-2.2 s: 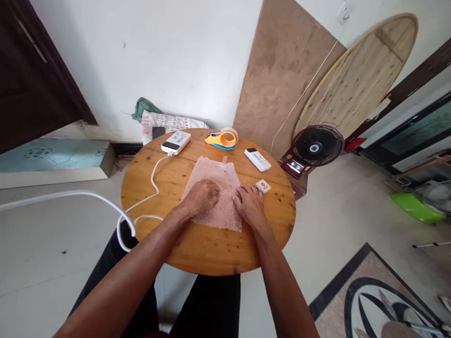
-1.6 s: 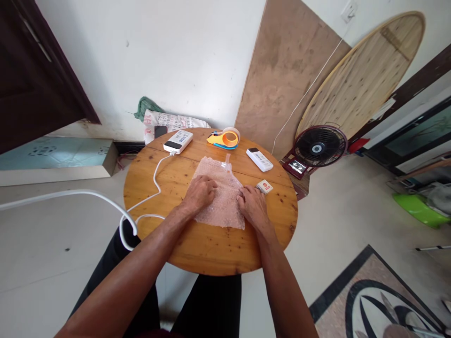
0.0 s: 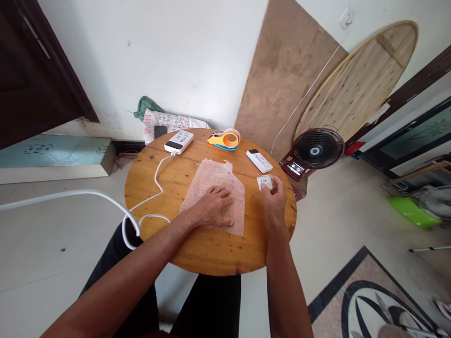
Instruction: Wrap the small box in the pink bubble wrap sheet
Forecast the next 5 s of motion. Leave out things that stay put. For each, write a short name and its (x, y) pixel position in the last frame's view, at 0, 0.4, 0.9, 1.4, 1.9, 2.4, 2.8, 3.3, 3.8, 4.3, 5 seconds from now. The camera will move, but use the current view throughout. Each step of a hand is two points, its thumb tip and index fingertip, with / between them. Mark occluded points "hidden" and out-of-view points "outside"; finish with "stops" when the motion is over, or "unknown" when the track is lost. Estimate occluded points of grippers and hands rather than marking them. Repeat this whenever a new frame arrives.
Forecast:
small white box with red logo: (265, 182) (224, 184) (231, 185) (225, 189) (220, 192) stops
left hand: (230, 224)/(235, 203) (231, 223)/(237, 201) (206, 186)/(214, 184) (209, 185)/(214, 186) (209, 186)/(215, 187) (207, 186)/(213, 186) (212, 188)/(219, 181) (212, 193)/(223, 185) (210, 193)/(223, 184) (211, 190)/(220, 180) (201, 221)/(206, 219)
right hand: (265, 185)/(272, 176) (228, 183)/(227, 175) (232, 186)/(232, 178) unknown

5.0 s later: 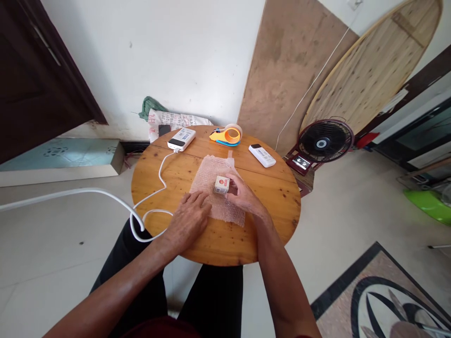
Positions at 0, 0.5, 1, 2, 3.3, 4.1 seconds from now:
pink bubble wrap sheet: (217, 191) (223, 178) (223, 177) (219, 176) (219, 176) (224, 174)
left hand: (203, 214)/(208, 212) (217, 178)/(218, 179) (217, 178)/(216, 180) (218, 181)/(218, 180) (208, 180)/(205, 184) (219, 190)/(221, 196)
right hand: (227, 195)/(223, 175) (240, 173)/(233, 170) (232, 181)/(231, 181) (222, 187)/(219, 185) (225, 190)/(214, 185) (230, 190)/(222, 179)

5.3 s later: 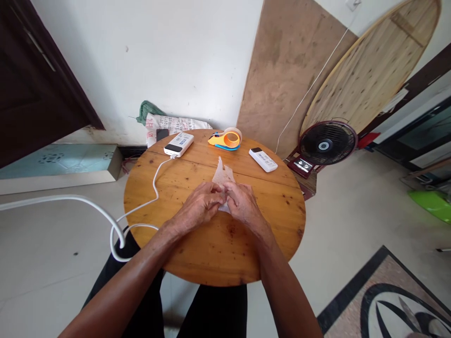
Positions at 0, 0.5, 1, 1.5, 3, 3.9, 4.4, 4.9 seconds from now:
pink bubble wrap sheet: (223, 183) (223, 182) (231, 189) (231, 189) (223, 183) (220, 184) (219, 184) (223, 186)
right hand: (231, 199)/(221, 190) (228, 199)/(222, 188) (241, 195)/(236, 192) (243, 200)/(246, 204) (231, 189)/(237, 172) (227, 206)/(226, 181) (227, 207)/(226, 179) (236, 191)/(231, 183)

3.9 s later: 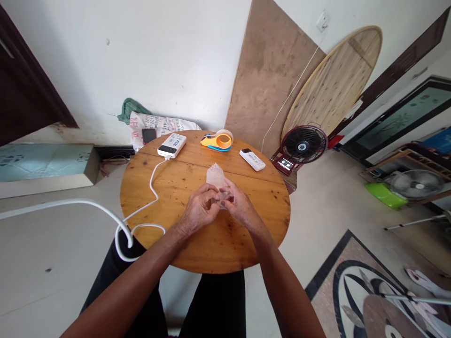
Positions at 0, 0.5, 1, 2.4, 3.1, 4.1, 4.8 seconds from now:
left hand: (215, 203)/(220, 202) (221, 196)/(217, 201) (220, 196)/(217, 199) (220, 197)/(225, 191) (221, 197)/(224, 192) (220, 197)/(223, 193) (220, 197)/(220, 199)
right hand: (226, 202)/(223, 180) (225, 203)/(223, 178) (233, 188)/(228, 181) (219, 184)/(214, 183) (222, 174)/(224, 176) stops

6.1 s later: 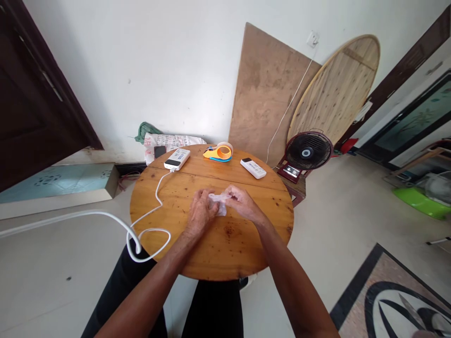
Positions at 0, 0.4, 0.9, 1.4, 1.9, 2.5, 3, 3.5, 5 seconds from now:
pink bubble wrap sheet: (219, 203) (220, 205) (219, 208) (216, 212) (218, 213) (221, 205) (223, 199) (223, 198) (220, 202)
left hand: (216, 204)/(214, 193) (214, 204)/(215, 201) (212, 210)/(217, 203) (207, 220)/(214, 206) (210, 218)/(216, 206) (219, 201)/(217, 204) (222, 190)/(226, 197) (225, 199)/(227, 190) (224, 199)/(223, 193)
right hand: (224, 200)/(227, 199) (224, 205)/(226, 206) (224, 210)/(225, 212) (225, 217)/(221, 221) (227, 216)/(224, 220) (227, 205)/(228, 200) (228, 195)/(227, 187) (227, 199)/(227, 186) (226, 201)/(224, 196)

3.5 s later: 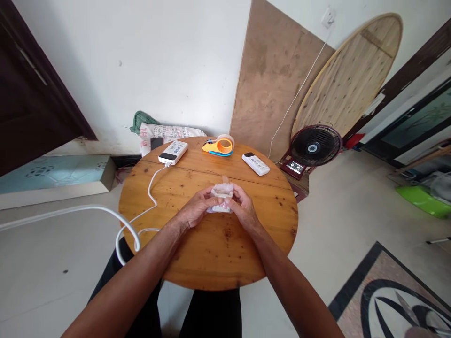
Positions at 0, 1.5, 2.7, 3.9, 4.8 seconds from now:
left hand: (224, 200)/(226, 189) (223, 200)/(222, 193) (223, 200)/(222, 193) (225, 198)/(225, 194) (218, 191)/(218, 189)
right hand: (226, 199)/(227, 185) (225, 202)/(222, 196) (225, 201)/(222, 195) (229, 199)/(224, 198) (222, 207)/(217, 198)

